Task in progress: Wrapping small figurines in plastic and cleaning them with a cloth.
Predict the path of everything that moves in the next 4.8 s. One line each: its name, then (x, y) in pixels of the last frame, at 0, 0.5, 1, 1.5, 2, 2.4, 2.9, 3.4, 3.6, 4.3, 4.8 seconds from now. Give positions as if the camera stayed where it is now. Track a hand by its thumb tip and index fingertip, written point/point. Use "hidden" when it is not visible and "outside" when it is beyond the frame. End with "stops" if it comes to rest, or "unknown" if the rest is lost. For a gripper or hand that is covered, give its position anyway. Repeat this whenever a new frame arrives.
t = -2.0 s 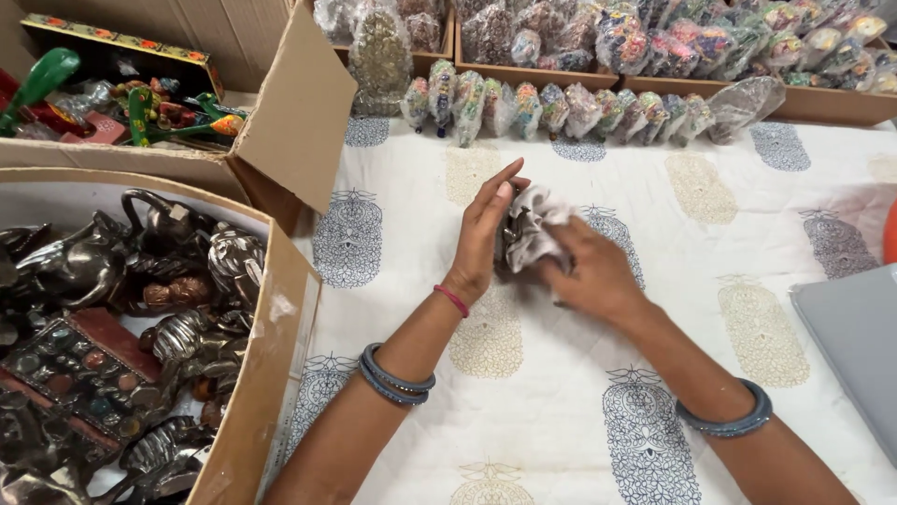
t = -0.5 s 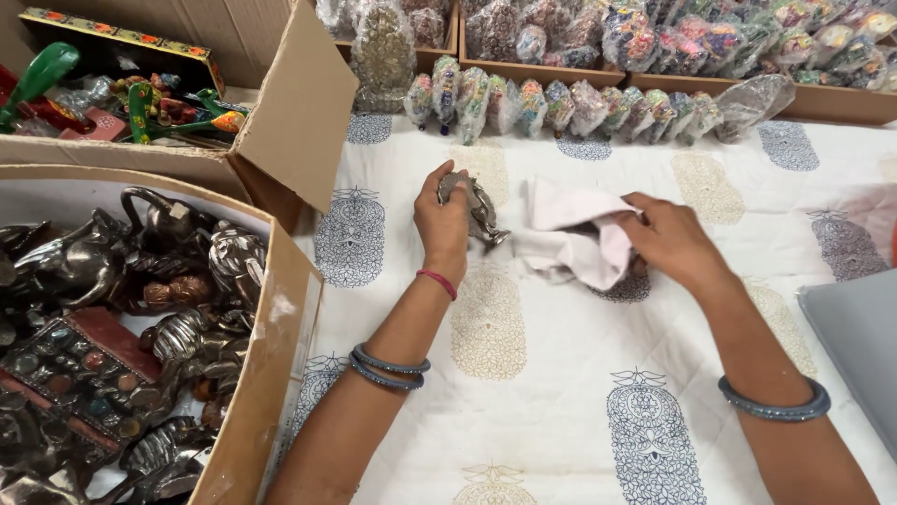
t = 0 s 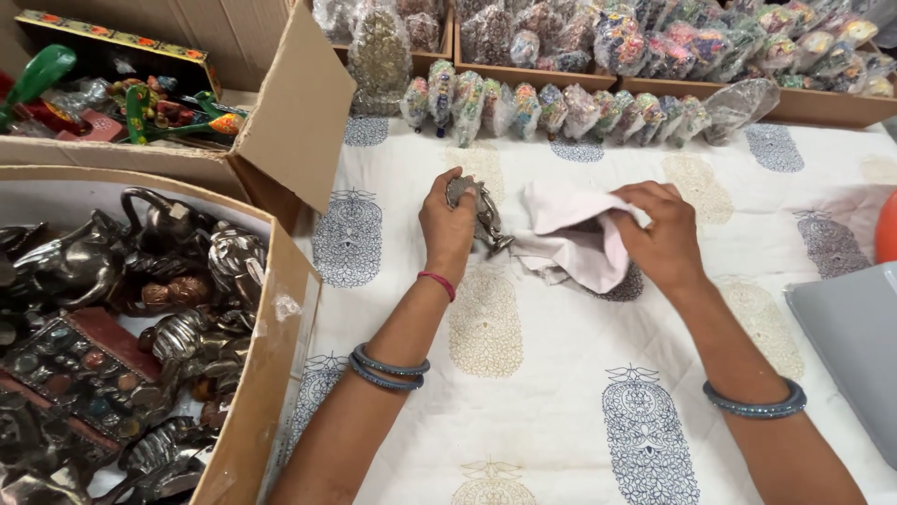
dark metal peacock figurine: (481, 210) (485, 216) (488, 218) (491, 217) (493, 216) (496, 217) (495, 210) (499, 215) (500, 214) (498, 211) (488, 191)
pale pink-white cloth: (577, 237) (546, 234) (578, 239) (585, 272) (590, 273) (612, 302) (598, 304) (589, 259) (587, 250) (526, 209) (538, 222)
left hand: (470, 190)/(462, 169) (473, 190)/(465, 173) (476, 191)/(467, 173) (477, 193)/(468, 174) (474, 194)/(471, 176) (478, 192)/(474, 176) (481, 188)/(482, 163) (491, 181)/(491, 163) (491, 178)/(497, 164) (480, 169)/(507, 172) (461, 164)/(482, 143)
right hand: (612, 215)/(612, 195) (565, 291)/(559, 212) (635, 224)/(621, 193) (615, 256)/(614, 223) (601, 243)/(595, 226) (681, 337)/(646, 318) (606, 302)/(597, 256) (605, 289)/(603, 247) (608, 280)/(589, 244) (546, 248)/(520, 221) (559, 242)/(536, 224)

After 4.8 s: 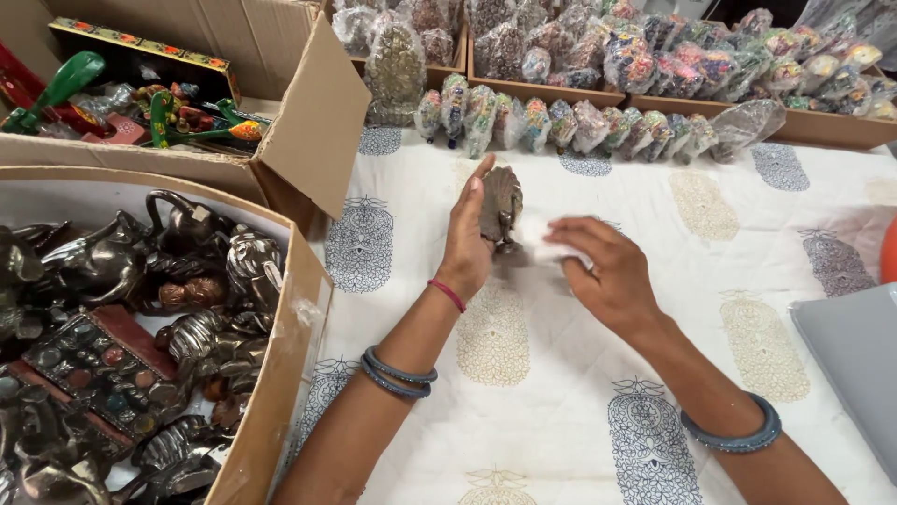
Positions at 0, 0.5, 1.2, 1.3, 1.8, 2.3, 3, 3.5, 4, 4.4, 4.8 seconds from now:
dark metal peacock figurine: (500, 206) (521, 212) (530, 220) (523, 230) (523, 246) (511, 229) (510, 232) (517, 221) (526, 219) (530, 237) (520, 246)
pale pink-white cloth: (549, 238) (512, 250) (524, 253) (540, 242) (557, 219) (535, 223) (527, 232) (511, 274) (518, 251) (579, 206) (554, 211)
left hand: (474, 179)/(495, 160) (498, 183)/(528, 160) (513, 189)/(557, 190) (516, 192)/(557, 192) (521, 197)/(545, 220) (499, 186)/(535, 185) (495, 186)/(531, 174) (496, 182)/(536, 177) (505, 189)/(549, 186) (523, 198)/(548, 204) (518, 195)/(541, 207)
right hand: (569, 259)/(547, 241) (541, 287)/(512, 251) (549, 278)/(523, 266) (572, 265)/(544, 252) (568, 248)/(537, 221) (554, 270)/(530, 243) (539, 269)/(527, 230) (538, 298)/(514, 277) (549, 283)/(520, 256) (593, 242)/(568, 215) (567, 254)/(540, 222)

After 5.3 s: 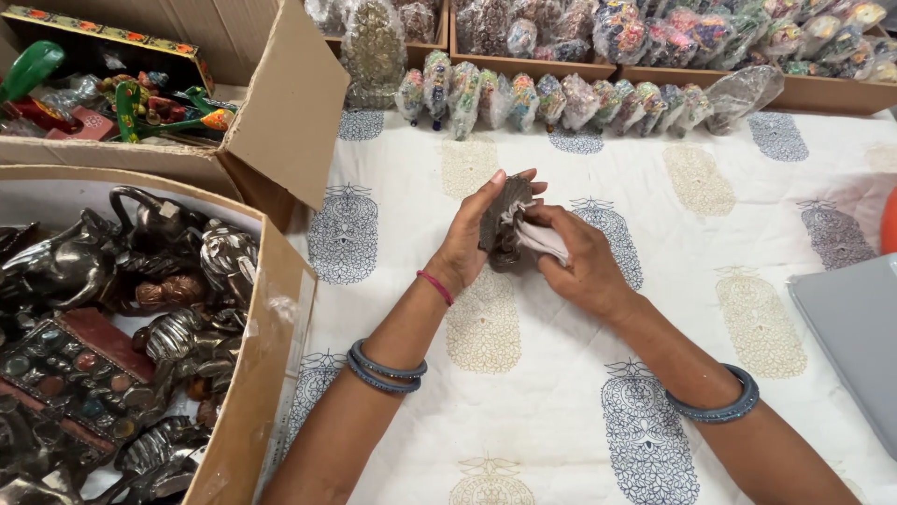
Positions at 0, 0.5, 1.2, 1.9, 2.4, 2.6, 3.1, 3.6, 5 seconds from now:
dark metal peacock figurine: (505, 220) (511, 217) (499, 213) (510, 226) (511, 219) (512, 219) (526, 232) (514, 225) (506, 211)
pale pink-white cloth: (541, 237) (524, 246) (515, 238) (537, 262) (527, 250) (531, 239) (550, 257) (561, 243) (511, 256)
left hand: (497, 174)/(533, 174) (500, 179)/(525, 168) (485, 174)/(505, 161) (501, 180)/(518, 163) (498, 179)/(503, 157) (500, 181)/(503, 158) (523, 194)/(539, 169) (506, 183)/(523, 166) (493, 177)/(497, 155)
right hand: (544, 258)/(531, 215) (538, 268)/(515, 258) (536, 276)/(505, 259) (532, 263)/(525, 219) (535, 265)/(517, 225) (544, 265)/(526, 238) (547, 252)/(532, 219) (569, 233)/(554, 195) (523, 291)/(511, 284)

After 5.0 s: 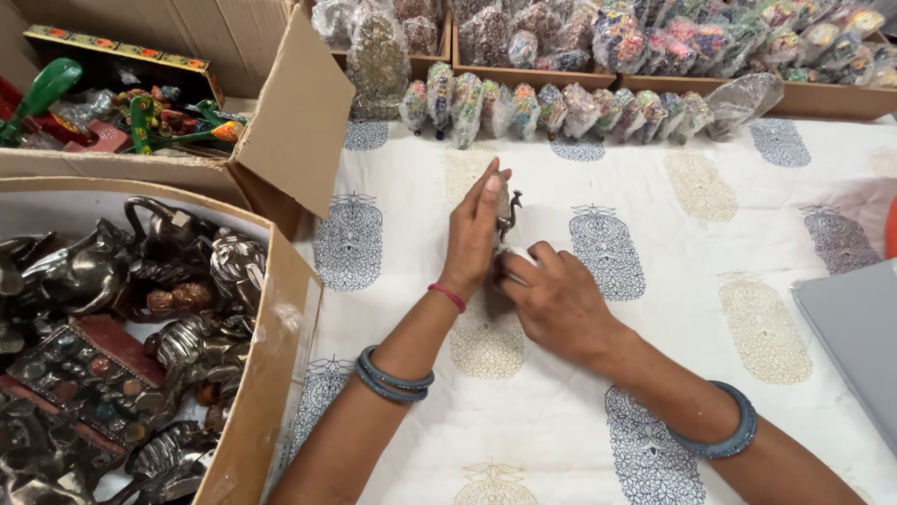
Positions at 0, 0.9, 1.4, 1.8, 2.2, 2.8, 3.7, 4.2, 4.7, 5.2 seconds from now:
dark metal peacock figurine: (505, 217) (502, 222) (508, 232) (549, 207) (516, 218) (530, 229) (529, 216) (527, 223) (530, 231) (534, 236)
pale pink-white cloth: (510, 261) (530, 218) (553, 251) (584, 240) (539, 258) (554, 220) (519, 240) (539, 276) (586, 226) (556, 226)
left hand: (491, 184)/(495, 162) (477, 174)/(507, 174) (490, 178)/(510, 190) (549, 214)/(520, 208) (504, 199)/(516, 193) (526, 222)/(537, 211) (528, 226)/(525, 195) (527, 226)/(535, 201) (530, 225)/(540, 204) (530, 228)/(541, 211)
right hand: (522, 295)/(510, 289) (539, 260)/(524, 219) (542, 233)/(543, 215) (578, 213)/(592, 207) (534, 267)/(529, 241) (562, 237)/(555, 187) (526, 274)/(512, 241) (542, 284)/(533, 270) (585, 229)/(576, 206) (564, 249)/(554, 209)

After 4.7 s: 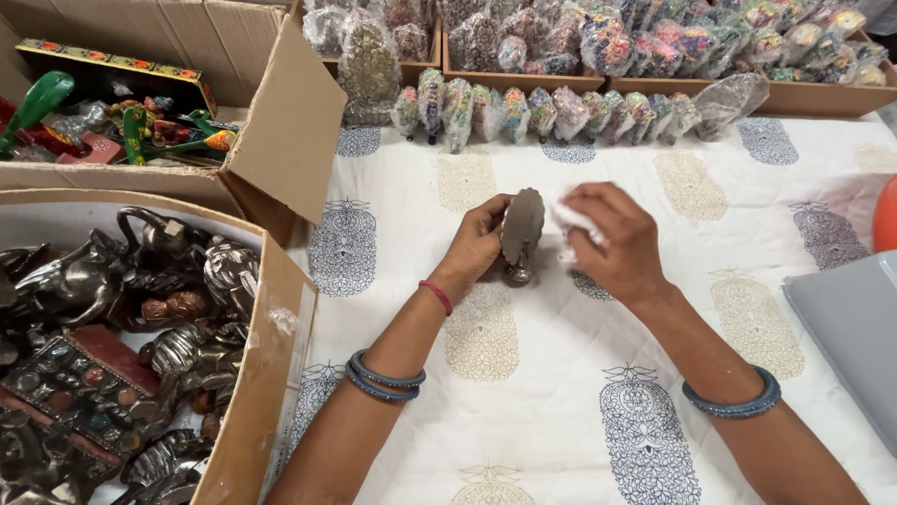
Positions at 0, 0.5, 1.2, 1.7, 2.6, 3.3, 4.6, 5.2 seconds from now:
dark metal peacock figurine: (521, 231) (526, 236) (511, 215) (520, 218) (529, 247) (502, 257) (497, 224) (508, 221)
pale pink-white cloth: (576, 224) (547, 226) (526, 242) (523, 254) (577, 240) (526, 264) (524, 261) (516, 243)
left hand: (521, 225)/(531, 204) (522, 228)/(533, 211) (507, 220)/(511, 192) (514, 222)/(519, 213) (532, 226)/(543, 211) (517, 199)/(505, 163) (489, 184)/(515, 174) (502, 188)/(525, 179)
right hand: (575, 227)/(566, 205) (555, 248)/(544, 208) (537, 260)/(523, 228) (529, 278)/(522, 254) (573, 225)/(564, 211) (517, 252)/(519, 227) (534, 272)/(525, 255) (520, 279)/(504, 245)

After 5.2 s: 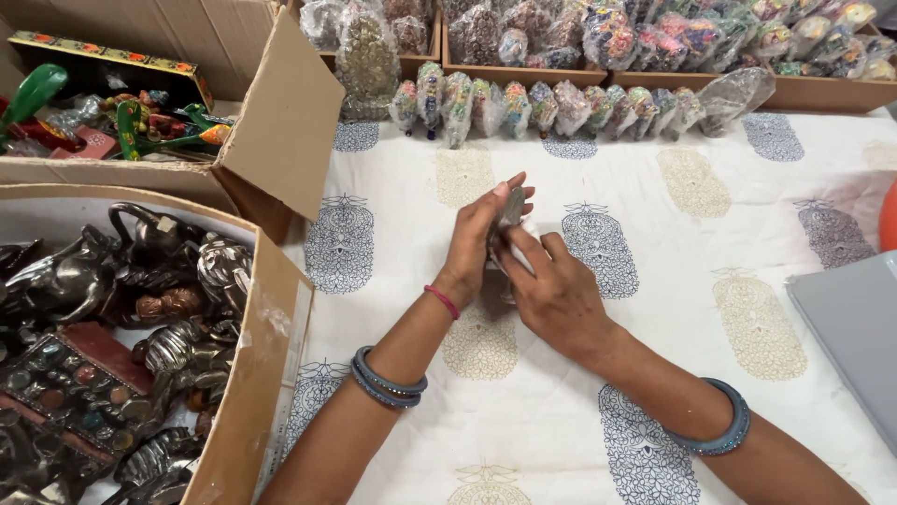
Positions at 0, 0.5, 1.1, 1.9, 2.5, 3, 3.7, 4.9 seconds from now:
dark metal peacock figurine: (507, 219) (510, 245) (502, 222) (516, 206) (507, 221) (503, 221) (514, 215) (506, 217)
pale pink-white cloth: (516, 241) (538, 219) (526, 229) (505, 243) (529, 242) (532, 218) (502, 260) (522, 266)
left hand: (501, 186)/(525, 177) (517, 209)/(531, 221) (489, 183)/(525, 196) (499, 188)/(533, 177) (491, 185)/(530, 181) (484, 181)/(525, 181) (499, 190)/(533, 184) (487, 185)/(527, 178)
right hand: (520, 278)/(503, 243) (542, 239)/(532, 203) (530, 251)/(521, 220) (517, 275)/(500, 240) (534, 266)/(520, 252) (540, 256)/(525, 227) (512, 285)/(501, 261) (527, 270)/(512, 252)

